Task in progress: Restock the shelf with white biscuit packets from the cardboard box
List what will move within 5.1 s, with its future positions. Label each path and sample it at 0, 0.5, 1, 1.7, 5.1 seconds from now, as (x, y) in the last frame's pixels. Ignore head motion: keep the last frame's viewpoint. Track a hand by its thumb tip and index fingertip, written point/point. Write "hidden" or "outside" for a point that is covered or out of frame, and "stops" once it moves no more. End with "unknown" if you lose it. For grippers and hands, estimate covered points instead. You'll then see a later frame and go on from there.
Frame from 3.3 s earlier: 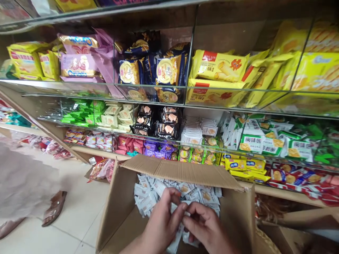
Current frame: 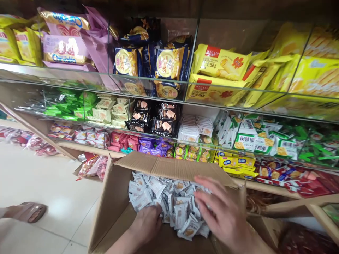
white biscuit packet: hidden (172, 215) (177, 208) (174, 210) (208, 134)
left hand: (159, 218)/(161, 217) (165, 213)/(163, 218) (173, 206)/(173, 202) (171, 202)/(169, 187) unknown
right hand: (201, 199)/(194, 192) (181, 212)/(178, 202) (190, 208)/(184, 202) (185, 214)/(185, 208) (226, 164)/(228, 154)

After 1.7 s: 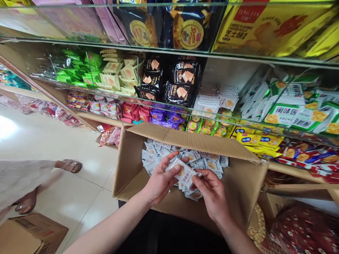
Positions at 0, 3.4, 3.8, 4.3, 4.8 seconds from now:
white biscuit packet: (183, 174) (230, 100) stops
white biscuit packet: hidden hidden hidden (194, 192) (202, 157)
right hand: (194, 178)/(194, 173) (251, 133)/(256, 122) (208, 181)/(200, 179) (203, 195)/(197, 191) (220, 150)/(214, 150)

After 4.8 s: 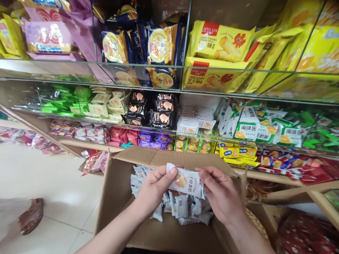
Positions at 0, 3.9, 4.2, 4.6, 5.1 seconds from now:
white biscuit packet: (186, 181) (203, 124) (207, 127) stops
right hand: (201, 173)/(197, 172) (202, 105)/(204, 110) (206, 110)/(208, 107) (185, 208)/(176, 192) (185, 203)/(187, 209)

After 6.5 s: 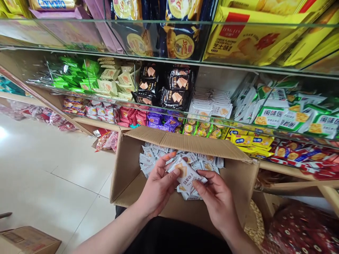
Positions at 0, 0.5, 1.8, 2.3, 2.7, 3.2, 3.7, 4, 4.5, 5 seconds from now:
white biscuit packet: (186, 176) (186, 203) (218, 109) (217, 107) (219, 107) (223, 109) stops
white biscuit packet: hidden hidden (184, 184) (184, 184) (184, 184) (184, 184) (180, 186) (177, 187) (186, 174) (180, 189)
left hand: (181, 168)/(176, 154) (193, 188)/(187, 169) unknown
right hand: (195, 182)/(196, 175) (194, 183)/(191, 183) (221, 114)/(228, 100) (216, 116)/(225, 100) (220, 111)/(227, 96) (196, 172)/(189, 164) (188, 187)/(185, 177) (187, 183)/(184, 184) (189, 177)/(187, 170) (182, 182)/(181, 172)

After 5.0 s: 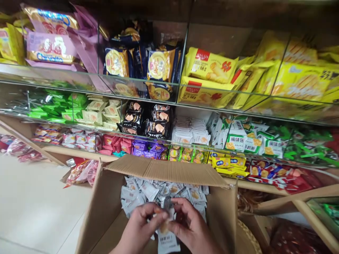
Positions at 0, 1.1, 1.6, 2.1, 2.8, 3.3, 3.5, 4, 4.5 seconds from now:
white biscuit packet: (167, 231) (200, 136) (198, 137) (202, 139) stops
white biscuit packet: hidden hidden hidden hidden (163, 239) (157, 236) (160, 232) (180, 210) (173, 204)
right hand: (169, 222)/(168, 208) (206, 141)/(207, 133) (202, 140)/(205, 130) (180, 230)/(173, 220) (173, 245)/(169, 239) (158, 247)/(157, 238) (167, 226)/(166, 235) (193, 197)/(190, 201) (178, 214)/(174, 203)

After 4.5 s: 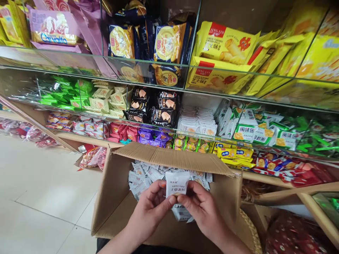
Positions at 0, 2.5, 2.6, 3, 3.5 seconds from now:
white biscuit packet: (177, 188) (208, 130) stops
right hand: (182, 196)/(178, 187) (203, 189)/(192, 178) (198, 192)/(192, 182) (182, 207)/(181, 190) (193, 185)/(196, 200)

